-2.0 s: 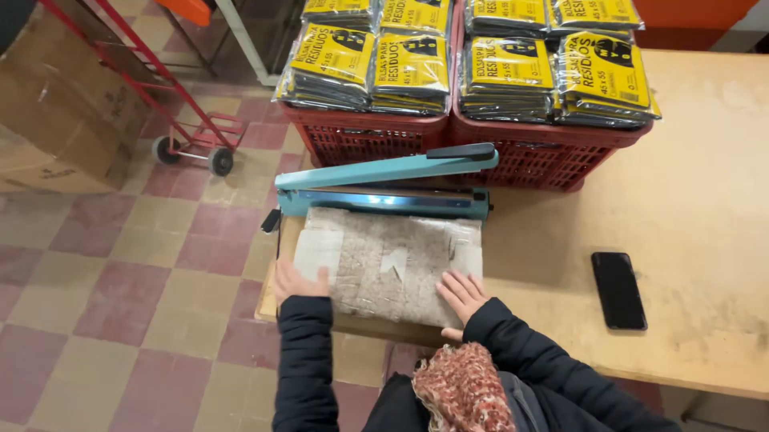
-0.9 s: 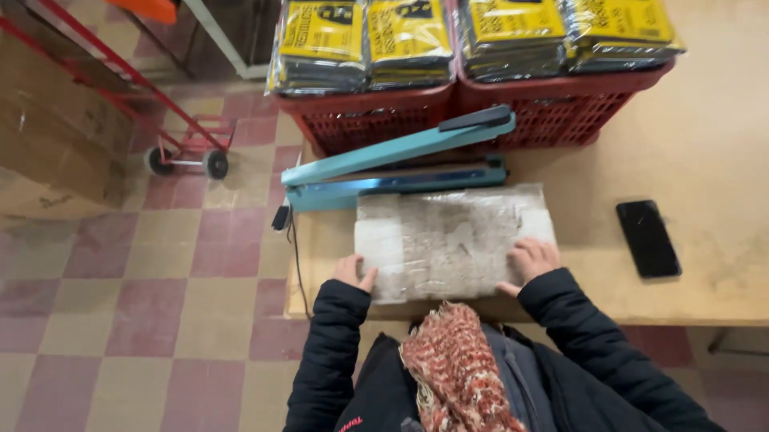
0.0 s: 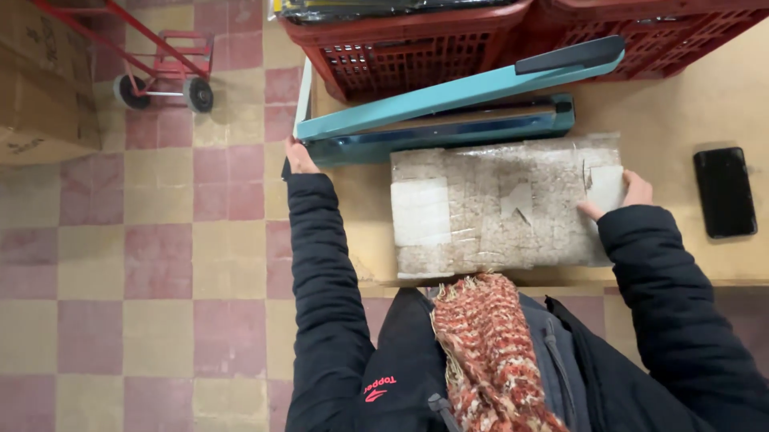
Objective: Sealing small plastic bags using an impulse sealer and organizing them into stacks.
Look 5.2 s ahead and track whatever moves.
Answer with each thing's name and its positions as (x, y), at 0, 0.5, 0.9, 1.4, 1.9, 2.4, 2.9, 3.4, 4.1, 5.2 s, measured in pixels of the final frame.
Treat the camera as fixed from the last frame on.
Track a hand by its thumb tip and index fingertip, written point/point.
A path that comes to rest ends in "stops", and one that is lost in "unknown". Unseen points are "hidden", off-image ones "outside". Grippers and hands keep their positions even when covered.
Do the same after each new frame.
taped cardboard box: (507, 209) (499, 204) (486, 203) (497, 196) (500, 196) (495, 193) (534, 205) stops
teal impulse sealer: (437, 124) (460, 114) (512, 97) (550, 62) (583, 67) stops
left hand: (293, 140)/(297, 127) (285, 140)/(304, 123) (340, 134)/(353, 122) (357, 130)/(371, 114) (365, 133)/(370, 116) (385, 191)/(370, 172) (590, 112)/(599, 79) (591, 5)/outside (578, 1)/outside (557, 15)/outside
right hand: (582, 205)/(629, 170) (581, 211)/(619, 176) (539, 240)/(554, 190) (528, 261)/(522, 206) (532, 261)/(529, 206) (532, 248)/(539, 198) outside outside outside outside

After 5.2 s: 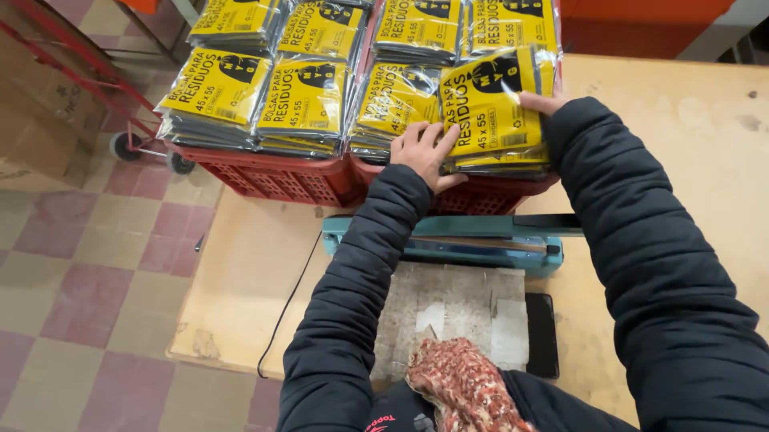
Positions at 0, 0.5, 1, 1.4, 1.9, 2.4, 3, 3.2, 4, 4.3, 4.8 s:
stack of yellow bag packs: (495, 108) (521, 114) (494, 115) (527, 151) (367, 263) (339, 248) (313, 254) stops
stack of yellow bag packs: (394, 106) (394, 106) (394, 106) (394, 106) (394, 106) (394, 106) (394, 106) (475, 112) (493, 121) (471, 172) (326, 350)
left hand: (464, 180)/(457, 127) (459, 163)/(438, 124) (462, 152)/(445, 129) (488, 174)/(484, 139) (322, 279)/(344, 252) (329, 249)/(316, 234) (434, 188)/(417, 147) (439, 167)/(409, 128) (423, 152)/(421, 125) (374, 176)/(379, 154) (296, 369)/(306, 341)
right hand: (516, 99)/(511, 82) (548, 126)/(541, 116) (511, 124)/(504, 117) (579, 153)/(552, 135) (418, 278)/(401, 256) (383, 267)/(389, 245) (539, 101)/(526, 118) (507, 92)/(495, 104) (525, 119)/(500, 105) (522, 192)/(492, 169) (351, 369)/(343, 361)

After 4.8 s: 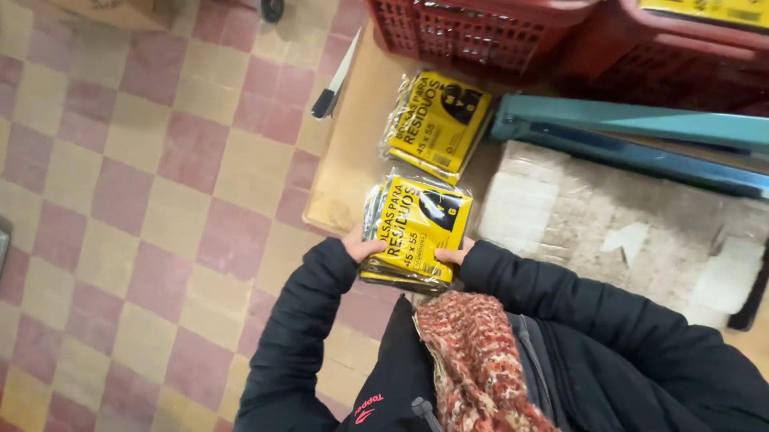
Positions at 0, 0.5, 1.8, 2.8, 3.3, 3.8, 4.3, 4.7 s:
stack of yellow bag packs: (416, 232) (410, 222) (435, 210) stops
stack of yellow bag packs: hidden hidden outside (694, 61) (441, 137) (462, 120) stops
left hand: (384, 244)/(394, 219) (379, 224)/(375, 198) outside (535, 89)/(550, 32) (409, 146)/(405, 117) (414, 159)/(400, 124) (528, 234)/(517, 244) (588, 283)/(595, 231)
right hand: (437, 253)/(427, 244) (466, 248)/(462, 231) (746, 15)/outside (651, 132)/(682, 38) (468, 166)/(482, 136) (531, 246)/(526, 228) (707, 312)/(711, 305) (698, 263)/(704, 253)

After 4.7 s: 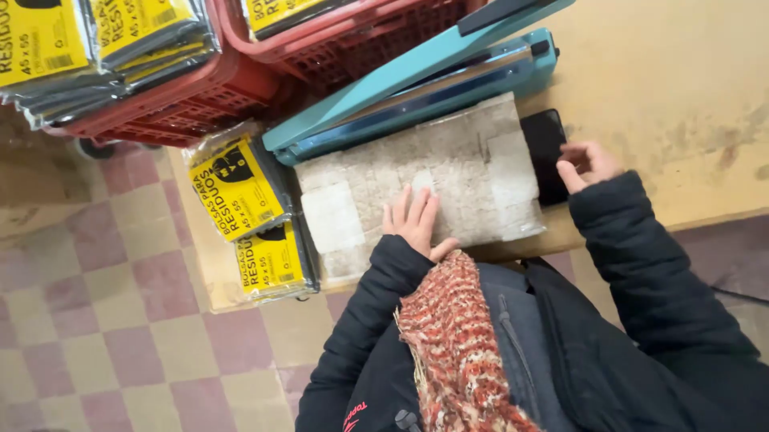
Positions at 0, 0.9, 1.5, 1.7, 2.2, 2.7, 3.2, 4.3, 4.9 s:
teal impulse sealer: (411, 96) (411, 96) (411, 96) (411, 96) (411, 96) (428, 98) (427, 97) (401, 100) (401, 100)
black smartphone: (546, 156) (557, 129) outside hidden hidden hidden hidden hidden hidden
left hand: (455, 242)/(433, 195) (456, 227)/(450, 191) (436, 223)/(415, 184) (432, 226)/(405, 187) (460, 224)/(433, 182) (398, 257)/(365, 222) (402, 222)/(388, 208) (428, 204)/(434, 186) (435, 205)/(441, 197)
right hand: (560, 160)/(564, 146) (534, 162)/(579, 120) (748, 145)/outside unknown

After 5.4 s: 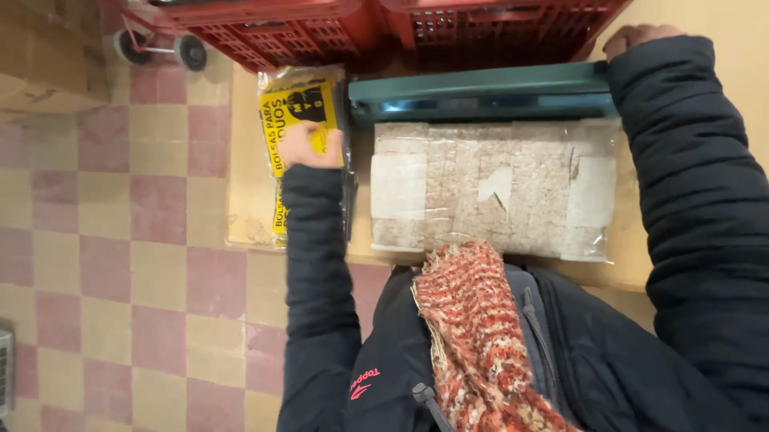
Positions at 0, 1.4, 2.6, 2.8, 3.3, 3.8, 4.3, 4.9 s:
yellow bag pack: (302, 120) (475, 186) (484, 136) stops
yellow bag pack: hidden (293, 118) (293, 118) (293, 118) (290, 125) (268, 106) (419, 187) (440, 200)
left hand: (338, 135)/(319, 131) (431, 170)/(422, 168) (426, 124)/(417, 124) (350, 120)/(341, 126) (253, 125)/(246, 126) (228, 110)/(224, 112) (371, 172)/(369, 166) (405, 173)/(404, 174)
right hand: (617, 42)/(614, 46) (502, 171)/(503, 148) (544, 57)/(572, 46) (541, 67)/(569, 50) (542, 68)/(570, 56) (543, 69)/(574, 56) (545, 68)/(577, 57) (541, 62)/(571, 51)

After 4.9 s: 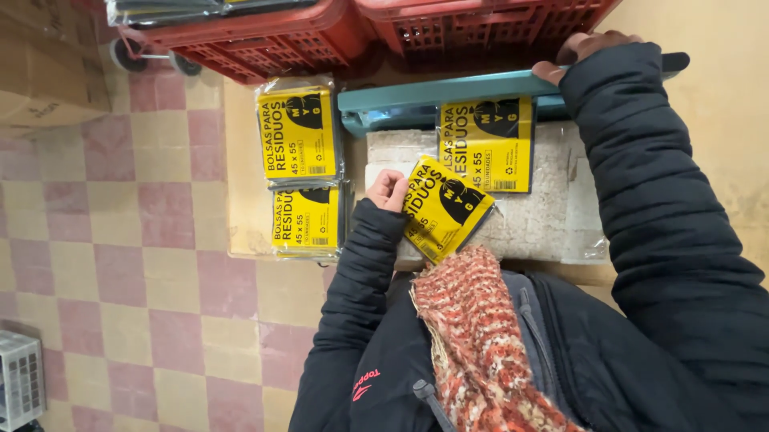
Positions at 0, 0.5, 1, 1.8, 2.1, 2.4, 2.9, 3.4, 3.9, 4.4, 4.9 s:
teal impulse sealer: (478, 98) (484, 100) (496, 97) (496, 97) (486, 94) (476, 96) (471, 100) (468, 100) (474, 97) (497, 102) (497, 102)
yellow bag pack: (487, 144) (487, 144) (485, 147) (629, 217) stops
yellow bag pack: (442, 209) (438, 213) (425, 209) (471, 164) (455, 153) (455, 150) (463, 150) (463, 150) (463, 150) (463, 150) (553, 149)
yellow bag pack: (299, 133) (299, 133) (299, 133) (299, 133) (299, 133) (299, 133) (299, 133) (289, 138) (284, 130) (296, 165) (377, 180)
left hand: (406, 182)/(405, 183) (409, 188)/(408, 180) (395, 190)/(391, 187) (427, 131)/(420, 136) (409, 124)/(406, 127) (411, 125)/(408, 129) (387, 125)/(385, 130) (251, 133)/(242, 139) (239, 124)/(237, 128) (253, 166)/(249, 167) (330, 185)/(326, 184)
right hand: (538, 68)/(568, 55) (541, 80)/(552, 74) (517, 126)/(543, 96) (700, 142)/(716, 136) (575, 45)/(592, 44) (542, 51)/(566, 45) (542, 65)/(562, 55) (543, 65)/(562, 53) (546, 63)/(565, 52) (509, 151)/(522, 135) (595, 139)/(611, 132)

